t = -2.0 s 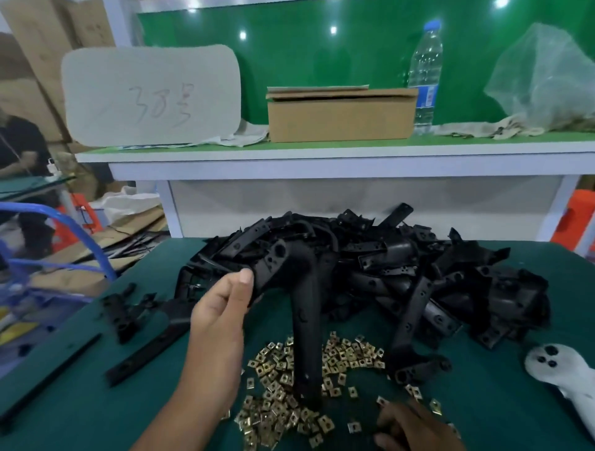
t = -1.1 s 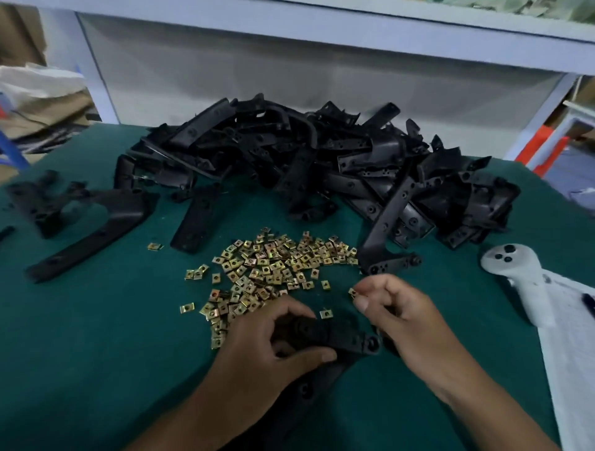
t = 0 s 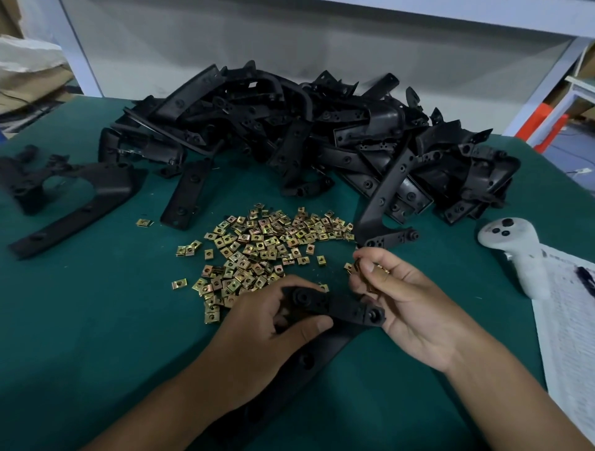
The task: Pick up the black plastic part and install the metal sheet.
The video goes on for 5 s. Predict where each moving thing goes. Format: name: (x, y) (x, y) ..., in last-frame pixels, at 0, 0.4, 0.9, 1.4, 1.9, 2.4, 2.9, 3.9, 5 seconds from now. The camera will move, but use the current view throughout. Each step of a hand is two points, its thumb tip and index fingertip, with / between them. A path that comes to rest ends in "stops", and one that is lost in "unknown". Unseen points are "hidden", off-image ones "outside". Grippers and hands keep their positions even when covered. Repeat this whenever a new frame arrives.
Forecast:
black angled plastic part: (311, 353) (316, 365) (314, 374) (314, 375) (307, 359) (305, 343) (306, 345) (303, 346) (299, 347)
small brass clip: (359, 264) (348, 296) (341, 309) (342, 308) (327, 304) (312, 284) (314, 286) (321, 292) (318, 288)
small brass clip: hidden hidden hidden hidden hidden (360, 272) (360, 258) (353, 270) (347, 281)
left hand: (330, 319)/(328, 301) (337, 330)/(327, 318) (343, 337)/(327, 324) (342, 339)/(330, 325) (331, 322)/(321, 296) (319, 298)/(313, 276) (320, 300)/(315, 276) (324, 308)/(321, 281) (319, 304)/(317, 278)
right hand: (361, 267)/(354, 258) (346, 287)/(352, 295) (335, 296)/(346, 309) (338, 286)/(346, 314) (348, 272)/(324, 295) (361, 277)/(345, 245) (367, 263)/(363, 255) (360, 274)/(348, 261) (350, 279)/(342, 270)

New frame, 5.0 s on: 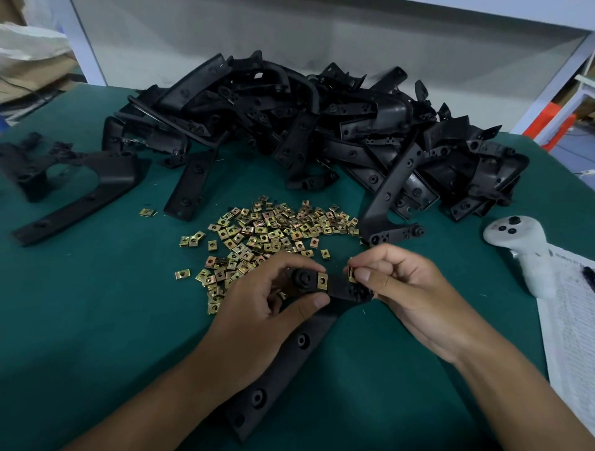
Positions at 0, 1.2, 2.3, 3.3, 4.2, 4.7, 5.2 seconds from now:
black angled plastic part: (303, 338) (300, 327) hidden hidden hidden hidden hidden
small brass clip: (323, 281) (308, 266) hidden hidden hidden hidden hidden
left hand: (324, 296)/(321, 271) (312, 282)/(309, 259) unknown
right hand: (355, 273)/(347, 264) (338, 287)/(340, 267) unknown

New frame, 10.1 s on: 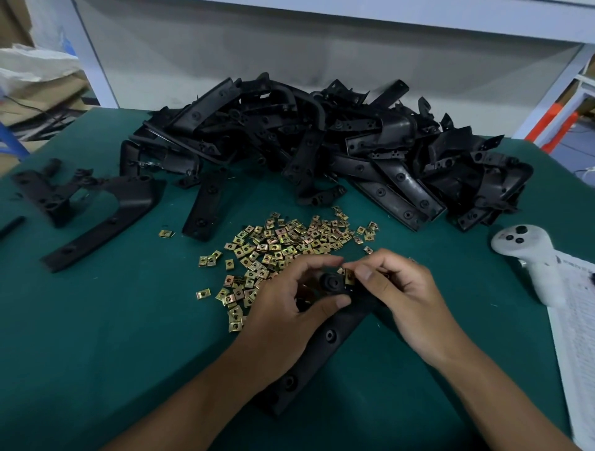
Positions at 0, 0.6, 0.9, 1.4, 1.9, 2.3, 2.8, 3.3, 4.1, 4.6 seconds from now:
black angled plastic part: (331, 334) (327, 324) (326, 323) (326, 324) (327, 324) (326, 325) (326, 319) (586, 436) hidden hidden
small brass clip: (349, 276) (335, 270) (333, 270) (333, 271) (335, 271) (335, 273) (326, 264) (590, 350) hidden hidden
small brass clip: hidden hidden (387, 252) (377, 247) (368, 257) (364, 271) (359, 264) outside hidden hidden
left hand: (346, 295)/(343, 259) (330, 285)/(335, 264) (329, 286)/(334, 263) (330, 285)/(335, 264) (332, 282)/(335, 260) (332, 283)/(338, 262) (323, 274)/(325, 257) outside outside (325, 200)/(318, 186)
right hand: (360, 263)/(349, 275) (381, 274)/(365, 239) (380, 253)/(367, 239) (382, 250)/(372, 238) (374, 255)/(367, 252) (366, 267)/(361, 269) (353, 281)/(352, 260) outside unknown

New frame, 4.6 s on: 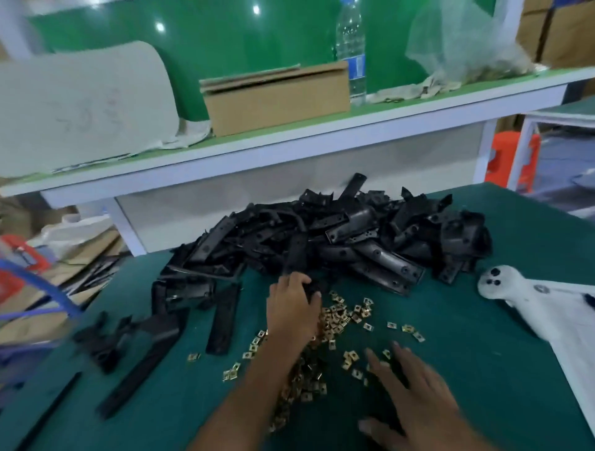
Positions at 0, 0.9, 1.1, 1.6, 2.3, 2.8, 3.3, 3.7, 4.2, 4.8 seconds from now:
black angled plastic part: (296, 258) (253, 350) (278, 403) (320, 420) (321, 425) (322, 427) (320, 431) (319, 431) (322, 444) (327, 450)
small brass clip: hidden hidden hidden (362, 319) (358, 323) (367, 320) (369, 322) (348, 336) (324, 369) (323, 372)
left hand: (318, 290)/(310, 279) (242, 325)/(244, 331) (274, 351)/(282, 327) (345, 441)/(329, 357) (317, 379)/(331, 369) (323, 382)/(334, 376) (324, 384)/(333, 383) (329, 388)/(328, 379) (323, 380)/(327, 375) (327, 379)/(329, 385)
right hand: (376, 396)/(377, 322) (352, 359)/(335, 344) (351, 344)/(340, 343) (362, 324)/(356, 314) (358, 331)/(345, 315) (365, 325)/(364, 322) (367, 324)/(365, 323) (347, 335)/(333, 332) (327, 368)/(321, 363) (323, 368)/(322, 371)

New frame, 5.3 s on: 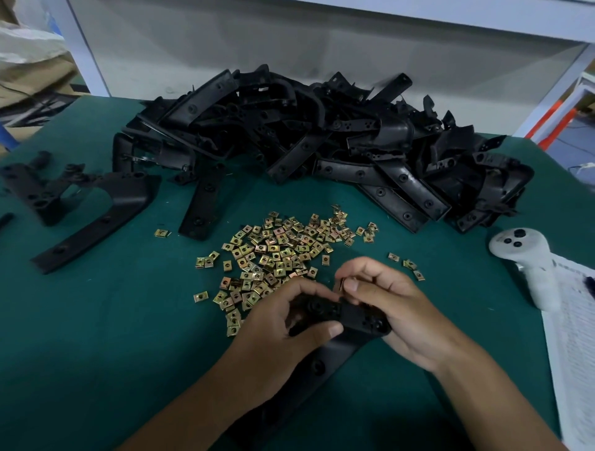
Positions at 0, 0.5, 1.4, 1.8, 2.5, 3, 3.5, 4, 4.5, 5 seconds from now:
black angled plastic part: (318, 365) (317, 365) (314, 363) (316, 364) (314, 355) (314, 351) (314, 353) (313, 352) (313, 357) (313, 351)
small brass clip: (341, 286) (334, 295) (334, 297) (331, 299) (323, 295) (318, 291) (323, 295) (325, 296) (327, 299) (319, 291)
small brass clip: hidden hidden hidden hidden (362, 268) (366, 264) (367, 268) (355, 288) (360, 295) (353, 286)
left hand: (340, 326)/(336, 299) (345, 332)/(321, 304) (341, 325)/(325, 291) (338, 321)/(319, 287) (331, 312)/(313, 280) (327, 309)/(317, 283) (335, 311)/(321, 284) (334, 312)/(323, 288) (335, 313)/(326, 288) (323, 304)/(316, 282)
right hand: (344, 285)/(334, 280) (335, 291)/(327, 287) (342, 283)/(332, 293) (337, 287)/(329, 293) (364, 269)/(341, 248) (365, 271)/(349, 250) (372, 267)/(366, 271) (349, 275)/(353, 284) (359, 284)/(362, 292) (353, 306)/(355, 291)

